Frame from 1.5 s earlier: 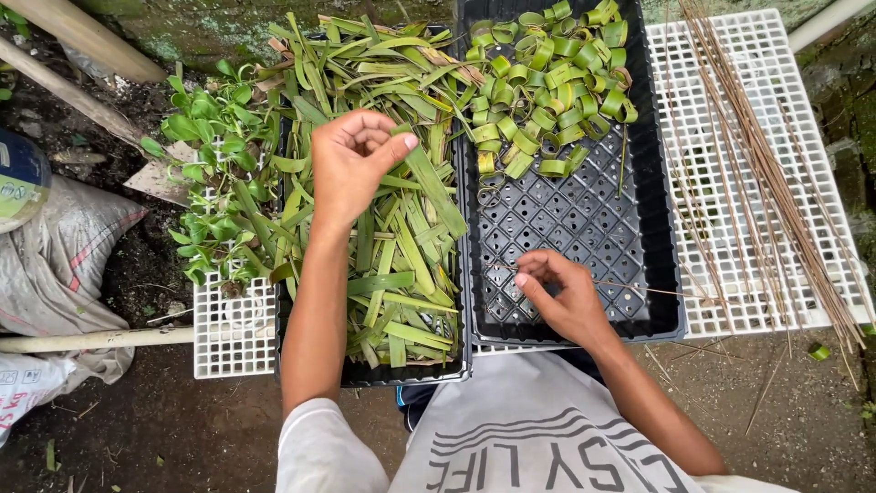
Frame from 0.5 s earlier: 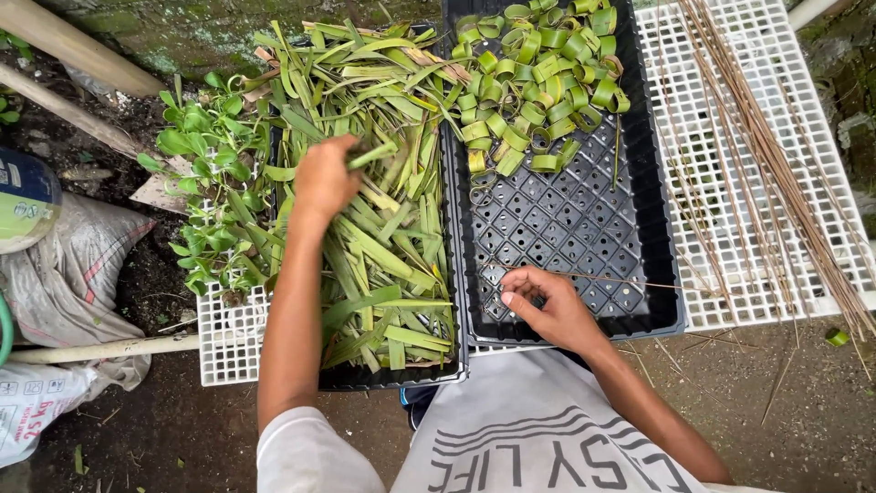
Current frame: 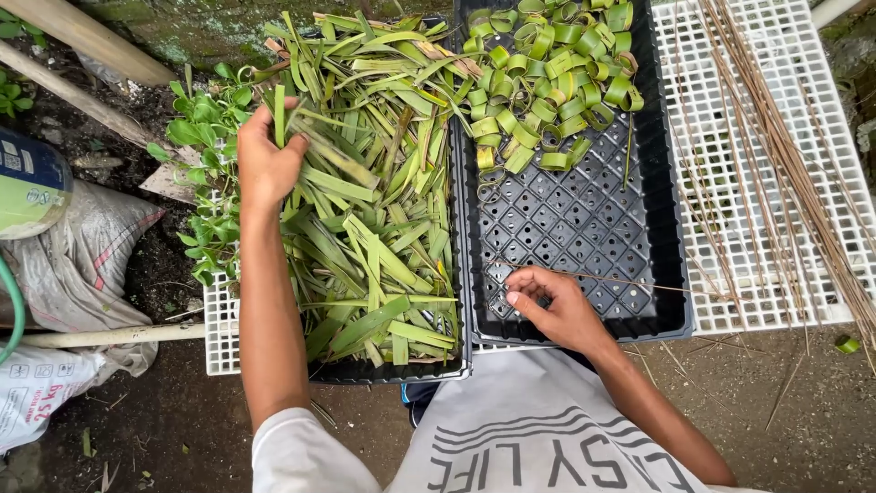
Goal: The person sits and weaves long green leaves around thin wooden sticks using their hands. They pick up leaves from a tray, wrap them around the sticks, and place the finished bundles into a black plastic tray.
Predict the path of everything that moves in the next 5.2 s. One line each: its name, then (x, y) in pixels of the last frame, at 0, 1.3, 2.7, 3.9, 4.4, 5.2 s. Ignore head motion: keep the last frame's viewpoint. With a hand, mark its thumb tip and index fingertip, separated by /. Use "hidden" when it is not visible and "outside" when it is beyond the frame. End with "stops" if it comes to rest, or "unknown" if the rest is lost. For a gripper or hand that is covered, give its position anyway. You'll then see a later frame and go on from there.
bunch of green leaf strips: hidden (409, 293) (404, 294) (356, 245) (330, 200) (336, 166)
left hand: (303, 149)/(298, 109) (373, 199)/(377, 194) (393, 301)/(415, 260) (340, 302)/(355, 251) (282, 225)/(307, 212) (309, 259)/(311, 232)
right hand: (513, 296)/(505, 284) (515, 299)/(509, 284) (504, 305)/(498, 287) (406, 302)/(361, 246) (392, 204)/(373, 201) (368, 250)/(355, 240)

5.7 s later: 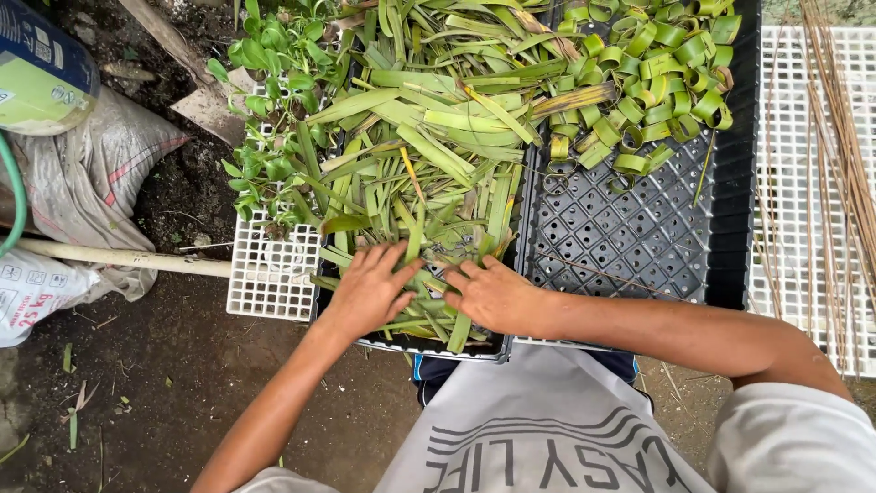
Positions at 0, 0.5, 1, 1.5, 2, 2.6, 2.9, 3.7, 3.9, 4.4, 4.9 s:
light green leaf strip: hidden (429, 121) (493, 139) (509, 161) (540, 194) (533, 219) (545, 179) (582, 149) (582, 150) (585, 149) (592, 151)
left hand: (412, 295)/(421, 266) (405, 261)/(397, 248) (432, 169)/(425, 138) (504, 167)/(508, 155) (518, 183)/(533, 168) (526, 194)/(530, 184) (549, 172)/(551, 156) (575, 149)/(585, 143) (574, 150)/(587, 143) (576, 148)/(590, 139) (580, 148)/(590, 132)
right hand: (472, 312)/(457, 297) (448, 126)/(450, 122) (498, 125)/(475, 126) (539, 203)/(517, 192) (545, 223)/(537, 219) (551, 246)/(535, 230) (552, 204)/(542, 201) (584, 165)/(586, 147) (584, 164)/(585, 151) stops

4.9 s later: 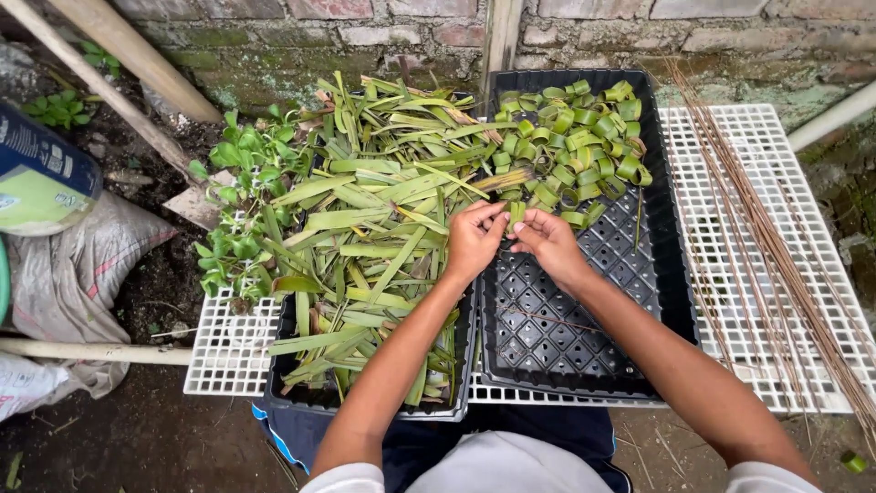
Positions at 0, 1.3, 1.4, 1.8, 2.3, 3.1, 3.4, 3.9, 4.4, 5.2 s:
light green leaf strip: (516, 216) (506, 259) (506, 254) (506, 263) (505, 267) (522, 278) (516, 279) (513, 278) (509, 277) (504, 276)
left hand: (506, 215)/(510, 200) (508, 231)/(514, 219) (508, 231)/(514, 220) (513, 236)/(520, 226) (516, 238)/(523, 233) (528, 247)/(538, 244) (524, 250)/(531, 249) (521, 250)/(529, 246) (519, 249)/(527, 247) (510, 246)/(519, 242)
right hand: (515, 224)/(509, 220) (488, 290)/(493, 265) (486, 289)/(493, 263) (480, 295)/(490, 268) (486, 300)/(491, 278) (490, 300)/(493, 280) (491, 298)/(495, 284) (477, 296)/(486, 283) (474, 299)/(484, 287) (478, 298)/(494, 287)

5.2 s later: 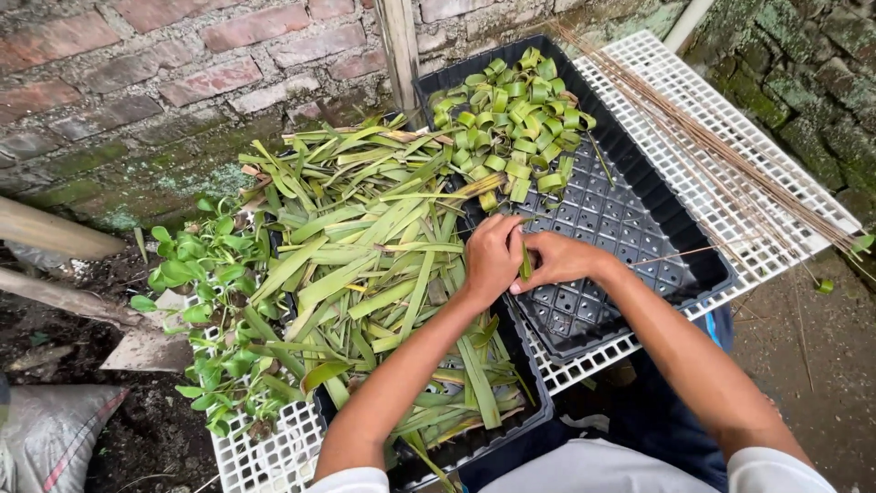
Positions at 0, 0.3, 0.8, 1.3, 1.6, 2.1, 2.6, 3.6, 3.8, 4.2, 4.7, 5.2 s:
black plastic tray of rolled leaf rings: (561, 186) (561, 186) (561, 186) (561, 186) (561, 186) (561, 186) (561, 186) (561, 186) (561, 183) (558, 184) (590, 179) (579, 193)
black plastic tray of flat leaf strips: (389, 290) (389, 290) (389, 290) (389, 290) (389, 290) (389, 290) (389, 290) (389, 290) (389, 290) (389, 290) (427, 266) (414, 255)
light green leaf strip: (526, 260) (513, 236) (510, 216) (529, 217) (530, 215) (516, 215) (514, 214) (515, 224) (514, 221) (547, 303) (594, 280) (521, 285)
left hand: (521, 230)/(526, 223) (507, 214)/(512, 205) (505, 205)/(501, 195) (519, 209)/(530, 194) (520, 212)/(531, 197) (505, 215)/(509, 200) (501, 216)/(504, 203) (503, 221)/(514, 209) (501, 220)/(511, 206) (532, 294)/(548, 292) (578, 274)/(595, 269) (503, 277)/(521, 270)
right hand: (511, 292)/(517, 275) (512, 281)/(511, 259) (520, 238)/(511, 234) (529, 232)/(537, 184) (530, 228)/(525, 174) (521, 219)/(509, 183) (519, 214)/(510, 185) (664, 218)/(657, 194) (646, 194)/(664, 146) (644, 179)/(658, 153) (675, 176)/(680, 156) (662, 181)/(662, 159)

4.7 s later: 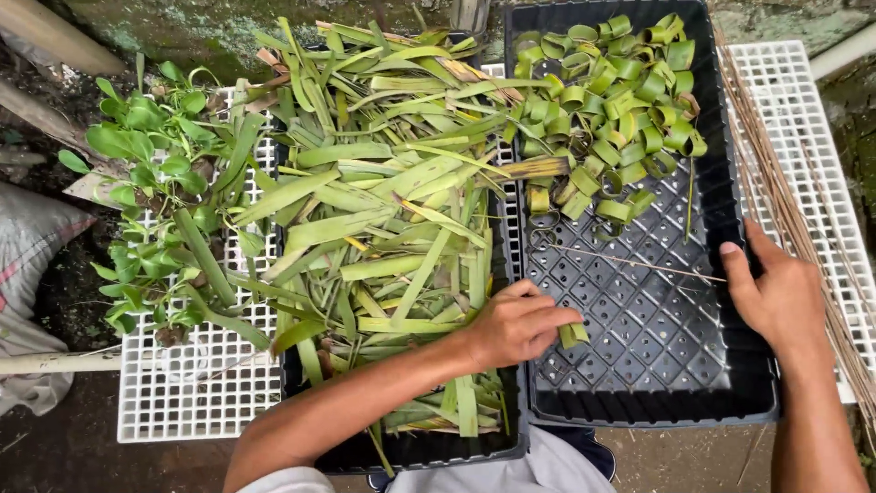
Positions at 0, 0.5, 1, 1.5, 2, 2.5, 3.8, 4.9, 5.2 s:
black plastic tray of rolled leaf rings: (630, 208) (612, 216) (581, 195) (592, 217) stops
black plastic tray of flat leaf strips: (391, 246) (367, 240) stops
thin wooden stick: (641, 263) (641, 263) (641, 263) (641, 263) (577, 230) (547, 264) (548, 250) stops
light green leaf strip: (574, 333) (488, 308) (342, 201) (337, 202) hidden hidden hidden hidden hidden
dark green leaf strip: hidden hidden hidden hidden hidden hidden (456, 228) (433, 214) (465, 306)
left hand: (560, 317)/(580, 323) (474, 290)/(496, 292) (327, 199)/(340, 181) (320, 195)/(338, 180) (408, 267)/(403, 256) (415, 273)/(404, 282) (452, 220)/(462, 207) (437, 234)/(449, 232) (465, 254)/(481, 251)
right hand: (731, 247)/(750, 222) (711, 248)/(727, 218) (682, 220)/(699, 192) (689, 250)/(719, 211) (612, 234)/(598, 228) (586, 283)/(571, 268) (490, 261)/(477, 243) (503, 261)/(490, 250) (493, 294)/(474, 262)

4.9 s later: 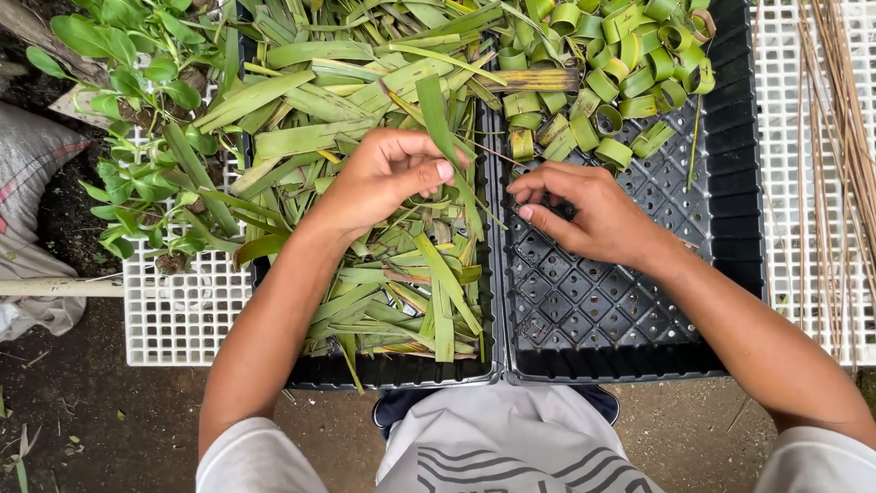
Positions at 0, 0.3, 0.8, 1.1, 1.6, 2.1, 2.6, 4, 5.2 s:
dark green leaf strip: (449, 148) (478, 253) (441, 305) stops
yellow-green pointed leaf strip: hidden hidden hidden (416, 170) (467, 228) stops
narrow green leaf strip: hidden hidden hidden hidden hidden (372, 37) (355, 32) (572, 205) (518, 178)
left hand: (453, 171)/(466, 170) (482, 196)/(500, 194) (316, 101)/(302, 71) (407, 201)/(415, 197) (355, 103)/(357, 68) (330, 94)/(336, 94) (334, 86)/(333, 80) (524, 263)/(537, 251) (521, 165)/(532, 149)
right hand: (524, 207)/(510, 194) (510, 243)/(491, 206) (512, 249)/(496, 238) (511, 255)/(496, 243) (534, 233)/(517, 218) (538, 233)/(518, 219) (530, 246)/(511, 231) (595, 156)/(561, 175) (536, 223)/(531, 220)

